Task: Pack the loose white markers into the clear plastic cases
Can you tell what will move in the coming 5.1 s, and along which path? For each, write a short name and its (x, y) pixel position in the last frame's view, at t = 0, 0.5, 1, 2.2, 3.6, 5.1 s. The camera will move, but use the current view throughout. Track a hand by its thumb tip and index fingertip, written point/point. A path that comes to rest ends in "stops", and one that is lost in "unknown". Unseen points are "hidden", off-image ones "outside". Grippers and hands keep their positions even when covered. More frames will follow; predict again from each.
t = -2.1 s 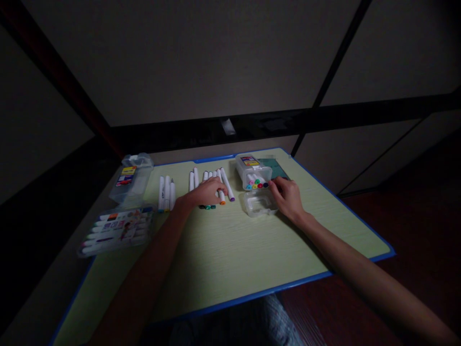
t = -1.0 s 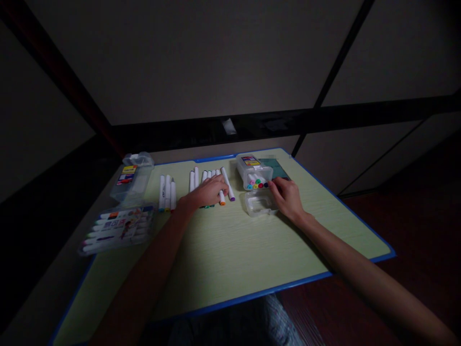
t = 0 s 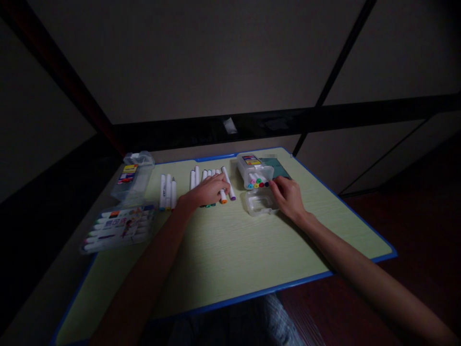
white marker with orange cap: (221, 188) (224, 183) (224, 176) (261, 185) (270, 190) (261, 191)
left hand: (221, 194)/(226, 196) (224, 185)/(229, 188) (226, 180)/(233, 182) (267, 196)/(286, 187) (274, 196)/(282, 189) (261, 196)/(273, 188)
right hand: (269, 183)/(274, 192) (269, 183)/(272, 192) (267, 188)/(270, 196) (257, 206)/(257, 201) (266, 194)/(270, 190) (262, 202)/(260, 193)

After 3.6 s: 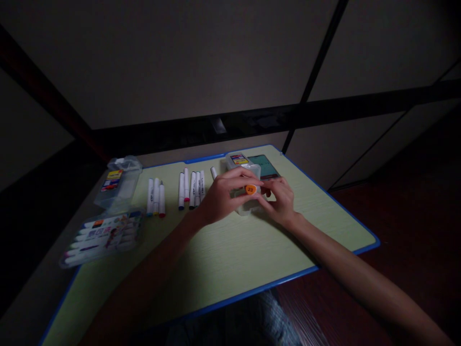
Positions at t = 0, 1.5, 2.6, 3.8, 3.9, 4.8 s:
white marker with orange cap: (256, 189) (248, 191) (252, 177) stops
left hand: (259, 196)/(265, 188) (249, 195)/(260, 187) (246, 205)/(247, 208) unknown
right hand: (253, 194)/(257, 189) (250, 201)/(247, 193) (255, 186)/(255, 181) (252, 184)/(252, 175) stops

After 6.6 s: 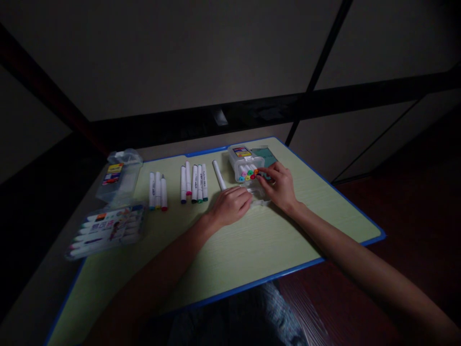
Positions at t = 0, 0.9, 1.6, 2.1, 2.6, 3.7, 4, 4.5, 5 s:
left hand: (250, 198)/(249, 203) (250, 199)/(249, 203) (251, 199)/(249, 203) (250, 199)/(249, 204) (250, 198)/(249, 203) (250, 199)/(248, 203) (250, 198)/(249, 203) (251, 198)/(249, 203) (244, 189)/(249, 191)
right hand: (257, 176)/(256, 171) (259, 173)/(257, 172) (256, 174)/(255, 172) (256, 173)/(256, 172) (255, 174)/(255, 174) (255, 174)/(255, 173) (258, 173)/(262, 178) (268, 176)/(271, 187) (254, 204)/(264, 211)

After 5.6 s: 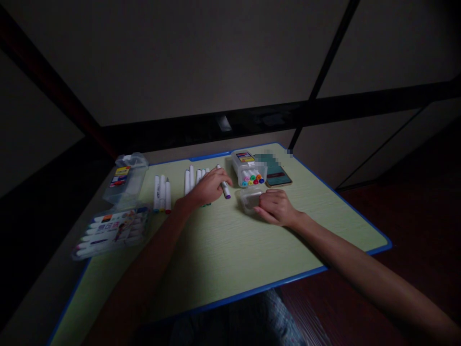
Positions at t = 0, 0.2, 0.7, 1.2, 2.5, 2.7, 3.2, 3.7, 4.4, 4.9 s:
white marker with purple cap: (223, 182) (223, 182) (224, 182) (224, 182) (226, 184) (225, 184) (225, 181) (226, 181) (243, 198) (245, 199)
left hand: (217, 187)/(231, 187) (218, 191)/(233, 191) (220, 191)/(232, 193) (224, 192)/(230, 195) (230, 192)/(234, 195) (232, 192)/(234, 195) (234, 190)/(236, 191) (237, 188)/(242, 186) (250, 206)/(256, 203) (255, 209)/(257, 202)
right hand: (254, 208)/(265, 215) (254, 208)/(265, 215) (254, 207)/(264, 214) (253, 209)/(264, 215) (253, 208)/(264, 215) (253, 209)/(263, 214) (253, 208)/(263, 214) (253, 208)/(265, 215) (253, 209)/(257, 208) (254, 210)/(256, 206)

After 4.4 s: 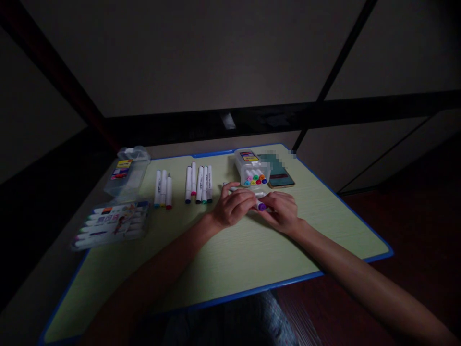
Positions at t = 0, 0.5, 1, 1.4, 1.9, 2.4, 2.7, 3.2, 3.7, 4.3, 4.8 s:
white marker with purple cap: (245, 197) (248, 198) (250, 198) (251, 200) (257, 201) (272, 198) (279, 195) (275, 186) (271, 181) (265, 177) (263, 176)
left hand: (251, 206)/(258, 203) (256, 209)/(259, 202) (256, 207)/(260, 199) (256, 208)/(257, 201) (259, 210)/(257, 202) (251, 198)/(247, 186) (252, 198)/(251, 192) (249, 198)/(253, 198) (249, 199)/(255, 199) stops
right hand: (254, 209)/(258, 208) (255, 210)/(258, 206) (256, 210)/(261, 207) (256, 211)/(256, 201) (256, 211)/(256, 204) (275, 208)/(274, 207) (280, 209)/(279, 204) (277, 196)/(276, 189) (270, 191)/(271, 182) (266, 187)/(266, 181) (265, 186)/(264, 179)

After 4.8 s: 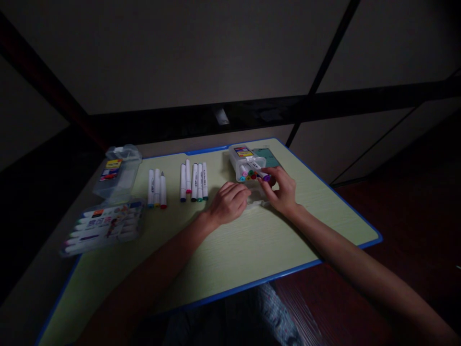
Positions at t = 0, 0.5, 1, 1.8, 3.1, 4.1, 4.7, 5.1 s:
left hand: (246, 196)/(251, 197) (246, 196)/(251, 197) (247, 196)/(252, 197) (247, 197)/(251, 198) (248, 197)/(251, 199) (248, 199)/(251, 201) (253, 207)/(250, 206) (253, 205)/(248, 207)
right hand: (260, 181)/(259, 174) (261, 180)/(261, 176) (262, 179)/(256, 173) (265, 176)/(252, 168) (264, 176)/(254, 167) (266, 176)/(256, 167) (265, 174)/(259, 171) (264, 175)/(258, 173)

